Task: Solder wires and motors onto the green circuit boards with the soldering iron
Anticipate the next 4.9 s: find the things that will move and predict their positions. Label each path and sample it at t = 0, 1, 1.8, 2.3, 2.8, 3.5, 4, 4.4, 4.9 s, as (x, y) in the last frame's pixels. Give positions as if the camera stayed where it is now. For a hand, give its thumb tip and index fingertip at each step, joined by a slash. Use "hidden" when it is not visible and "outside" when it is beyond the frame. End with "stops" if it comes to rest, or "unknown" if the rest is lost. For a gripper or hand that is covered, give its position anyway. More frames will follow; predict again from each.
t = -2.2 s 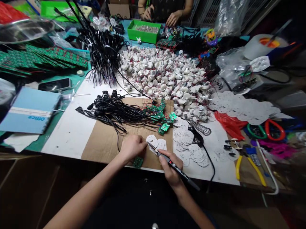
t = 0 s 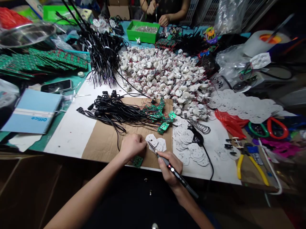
soldering iron: (171, 169) (173, 167) (171, 168) (182, 166) (207, 168) (217, 161) (214, 157) (223, 170) (187, 173)
left hand: (144, 141)/(143, 145) (152, 145)/(150, 147) (153, 135)/(151, 135) (131, 91)/(128, 87) unknown
right hand: (161, 157)/(157, 154) (160, 153)/(162, 149) (160, 155)/(159, 152) (173, 155)/(173, 150) (196, 153)/(197, 149) (209, 147)/(208, 148) (207, 145)/(206, 146) (208, 150)/(210, 149) (174, 157)/(175, 154)

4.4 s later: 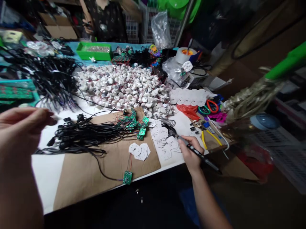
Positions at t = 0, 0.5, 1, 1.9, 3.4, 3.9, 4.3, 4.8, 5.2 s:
soldering iron: (194, 149) (171, 165) (163, 170) (161, 168) (164, 164) (165, 163) (165, 161) (162, 164) (160, 165)
right hand: (180, 139)/(181, 137) (158, 157)/(158, 154) (150, 163)/(150, 160) (150, 164)/(150, 161) (153, 160)/(153, 157) (154, 158)/(155, 156) (154, 157)/(154, 155) (150, 160)/(150, 157) (149, 161)/(148, 158)

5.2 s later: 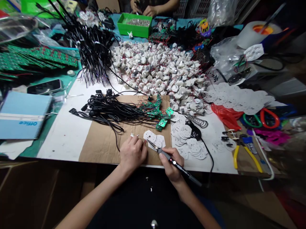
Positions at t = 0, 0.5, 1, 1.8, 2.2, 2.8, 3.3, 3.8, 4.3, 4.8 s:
soldering iron: (174, 162) (172, 163) (178, 160) (179, 159) (185, 159) (198, 161) (214, 158) (217, 158) (217, 155) (185, 172)
green circuit board with black cable: hidden hidden hidden hidden hidden (145, 144) (145, 146) (137, 151) stops
small white motor: (134, 136) (134, 136) (134, 136) (125, 138) hidden hidden hidden (121, 137) stops
white LED disc: (149, 137) (149, 137) (149, 137) (134, 155) (141, 157) stops
left hand: (144, 141)/(142, 146) (144, 142)/(142, 147) (146, 144)/(144, 145) (122, 151)/(133, 151) (139, 129)/(143, 126) (148, 134)/(141, 137) (150, 140)/(150, 142) (148, 142)/(147, 143) (145, 140)/(143, 143) (148, 147)/(146, 151)
right hand: (162, 153)/(162, 150) (161, 153)/(161, 151) (167, 152)/(167, 149) (169, 150)/(168, 148) (176, 150)/(175, 148) (187, 148)/(186, 146) (206, 144)/(206, 144) (207, 142)/(205, 143) (206, 140)/(206, 142) (175, 159)/(175, 156)

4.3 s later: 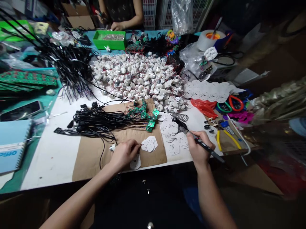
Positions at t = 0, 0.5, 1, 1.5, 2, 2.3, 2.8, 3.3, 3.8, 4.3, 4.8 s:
soldering iron: (201, 143) (177, 165) (172, 163) (172, 162) (170, 162) (170, 161) (169, 162) (172, 160) (172, 160) (169, 159) (167, 160)
left hand: (138, 145)/(136, 148) (142, 150)/(140, 154) (139, 141)/(136, 146) (141, 141)/(139, 144) (140, 143)/(139, 145) (139, 143)/(139, 145) (138, 144)/(139, 145) (138, 144)/(139, 146) (141, 144)/(140, 146) (136, 144)/(138, 145) (136, 144)/(138, 145)
right hand: (190, 132)/(190, 134) (167, 155)/(166, 152) (161, 154)/(160, 151) (161, 154)/(161, 151) (160, 154)/(159, 151) (159, 153)/(158, 151) (158, 153)/(158, 152) (161, 153)/(161, 150) (161, 153)/(160, 150) (158, 153)/(158, 150) (155, 153)/(155, 150)

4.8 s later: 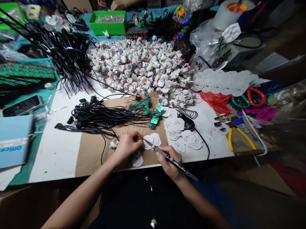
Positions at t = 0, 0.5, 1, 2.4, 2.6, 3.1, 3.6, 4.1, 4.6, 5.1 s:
soldering iron: (171, 160) (172, 160) (177, 158) (186, 155) (186, 155) (185, 155) (184, 156) (177, 161) stops
left hand: (139, 141)/(141, 142) (139, 141)/(141, 142) (140, 142)/(142, 141) (158, 95)/(155, 100) (158, 92)/(158, 98) (133, 129)/(132, 117) (144, 139)/(144, 142) stops
right hand: (159, 152)/(158, 149) (159, 152)/(159, 149) (166, 150)/(166, 147) (180, 147)/(179, 145) (179, 147)/(179, 144) (178, 146)/(179, 144) (174, 147)/(175, 144) (166, 151)/(166, 148) stops

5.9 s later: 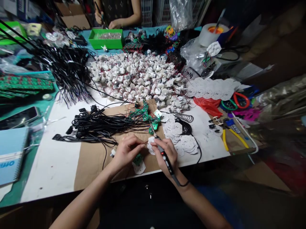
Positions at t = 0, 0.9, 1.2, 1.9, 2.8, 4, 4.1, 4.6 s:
soldering iron: (165, 158) (161, 154) (160, 153) (171, 157) (172, 166) stops
right hand: (155, 147)/(154, 141) (151, 143)/(150, 135) (151, 143)/(150, 135) (159, 147)/(158, 140) (163, 158)/(159, 154) stops

